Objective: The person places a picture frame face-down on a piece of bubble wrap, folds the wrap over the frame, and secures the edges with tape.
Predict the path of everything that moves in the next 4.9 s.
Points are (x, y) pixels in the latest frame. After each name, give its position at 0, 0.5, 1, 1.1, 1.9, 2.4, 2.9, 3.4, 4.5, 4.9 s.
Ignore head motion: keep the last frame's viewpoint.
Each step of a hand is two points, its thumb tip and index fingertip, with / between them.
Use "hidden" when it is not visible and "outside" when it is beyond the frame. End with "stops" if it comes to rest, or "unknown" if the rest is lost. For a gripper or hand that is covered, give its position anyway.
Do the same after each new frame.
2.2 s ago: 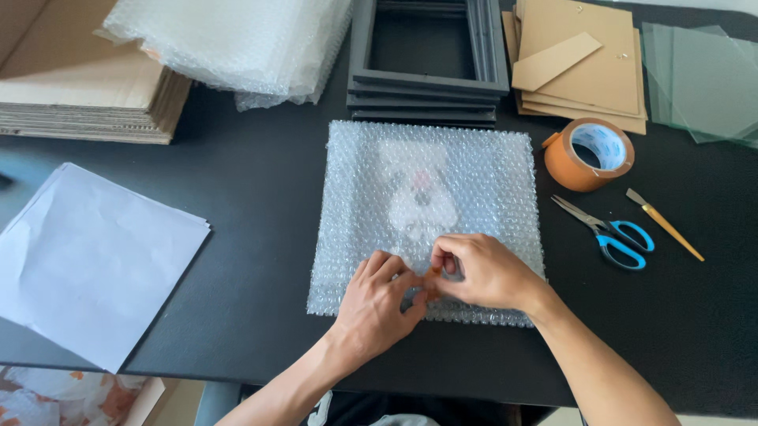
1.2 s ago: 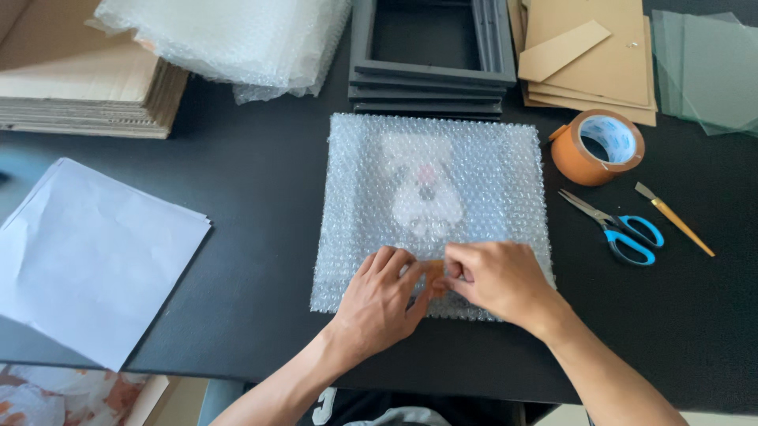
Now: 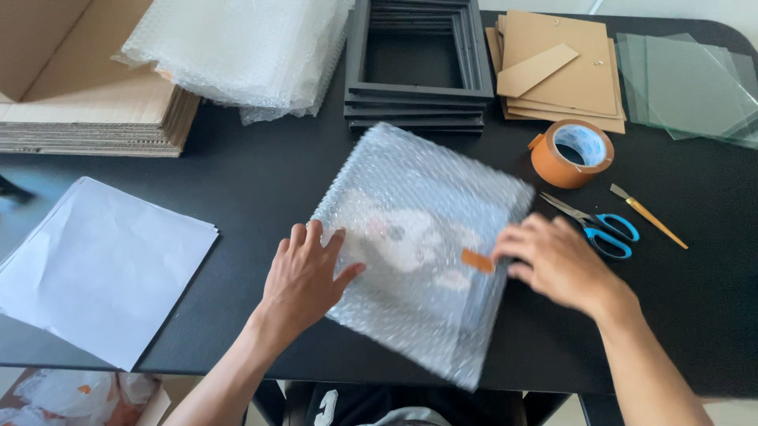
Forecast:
bubble-wrapped picture frame: (417, 248) (415, 220) (431, 253) stops
roll of brown packing tape: (572, 154) (572, 154) (572, 154) (569, 151) (454, 181) (453, 178) (461, 188) (456, 196) (441, 192) (460, 188)
blue-handled scissors: (592, 224) (592, 224) (592, 224) (592, 224) (592, 224) (592, 224) (592, 224) (593, 219) (538, 166) (564, 176)
short strip of brown tape: (477, 260) (475, 215) (498, 248) stops
left hand: (356, 265)/(339, 238) (362, 311)/(365, 257) (412, 312)/(386, 269) (418, 254)/(407, 234) (423, 189)/(420, 179) (411, 180)/(409, 179) (407, 190)/(407, 188) (410, 213)/(415, 209) (414, 170)/(416, 172) (456, 145)/(457, 150)
right hand: (510, 282)/(496, 267) (466, 243)/(465, 211) (511, 208)/(514, 211) (543, 167)/(556, 144) (443, 214)/(449, 196) (454, 210)/(457, 193) (469, 225)/(475, 214) (603, 214)/(594, 206) (551, 196)/(533, 172) (562, 212)/(568, 174)

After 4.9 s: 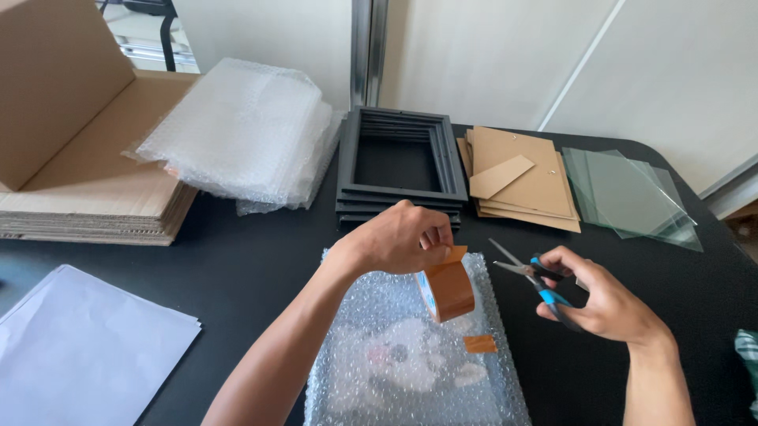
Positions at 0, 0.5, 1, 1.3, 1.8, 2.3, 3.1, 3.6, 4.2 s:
roll of brown packing tape: (447, 290) (440, 299) (441, 301) stops
blue-handled scissors: (535, 276) (528, 289) (513, 275) (522, 288) (496, 287) (523, 284) (506, 270) (505, 263) (506, 270)
right hand: (538, 309)/(538, 273) (524, 323)/(525, 288) (503, 309)/(515, 275) (504, 332)/(511, 298) (455, 304)/(463, 293) (497, 309)/(513, 280) (491, 300)/(511, 270) (498, 287)/(516, 267) (492, 299)/(516, 275)

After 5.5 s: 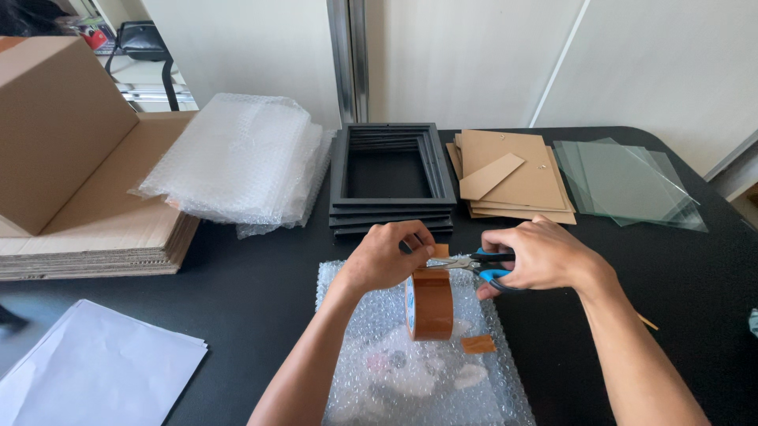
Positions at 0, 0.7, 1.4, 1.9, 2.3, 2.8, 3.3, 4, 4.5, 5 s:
roll of brown packing tape: (429, 306) (431, 305) (431, 305) (431, 305) (431, 305) (431, 305) (431, 306) (432, 305) (531, 248) (532, 260)
blue-handled scissors: (476, 264) (540, 280) (547, 286) stops
short strip of brown tape: (439, 251) (437, 251) (437, 271) (439, 275) (438, 275) (440, 273) (440, 274) (436, 270) (403, 267) (396, 333)
left hand: (429, 252)/(434, 247) (432, 251)/(427, 254) (436, 268)/(429, 282) (440, 271)/(438, 273) (438, 274)/(437, 274) (439, 274)/(437, 272) (441, 274)/(438, 270) (436, 270)/(436, 268) (404, 271)/(394, 269) (395, 317)/(347, 312)
right hand: (476, 296)/(498, 268) (542, 296)/(558, 299) (442, 283)/(446, 275) (444, 282)/(447, 273) (446, 255)/(445, 276) (446, 268)/(446, 274) (444, 266)/(444, 273) (436, 305)/(432, 247) (493, 262)/(500, 225) (408, 292)/(395, 288)

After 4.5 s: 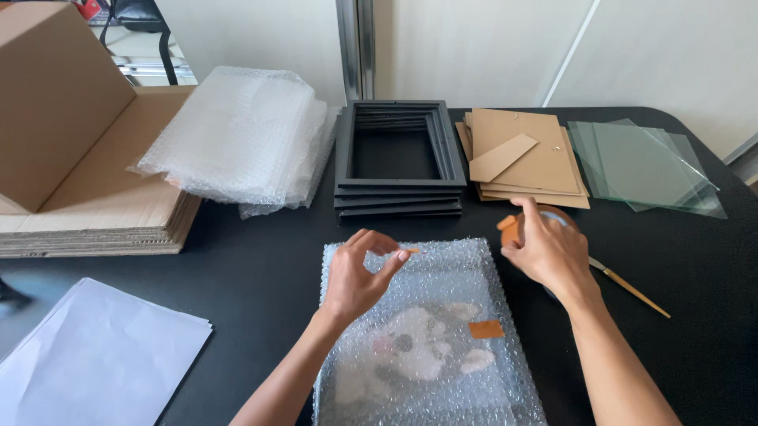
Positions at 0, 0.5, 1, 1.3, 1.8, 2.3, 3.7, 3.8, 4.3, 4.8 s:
short strip of brown tape: (410, 251) (402, 319) (424, 266) (387, 226) (332, 221) (331, 240) (342, 276) (341, 278) stops
left hand: (411, 255)/(400, 252) (402, 302)/(351, 297) (381, 290)/(338, 280) (342, 254)/(319, 254) (340, 265)/(337, 243) (326, 282)/(335, 274) (333, 277)/(334, 275) (337, 280)/(337, 278) (340, 283)/(340, 277) (340, 287)/(336, 279)
right hand: (503, 246)/(511, 208) (415, 277)/(402, 273) (424, 263)/(420, 267) (393, 266)/(392, 228) (354, 265)/(337, 226) (353, 271)/(333, 248) (340, 285)/(349, 273) (340, 280)/(347, 273) (337, 270)/(346, 260) (342, 270)/(341, 272)

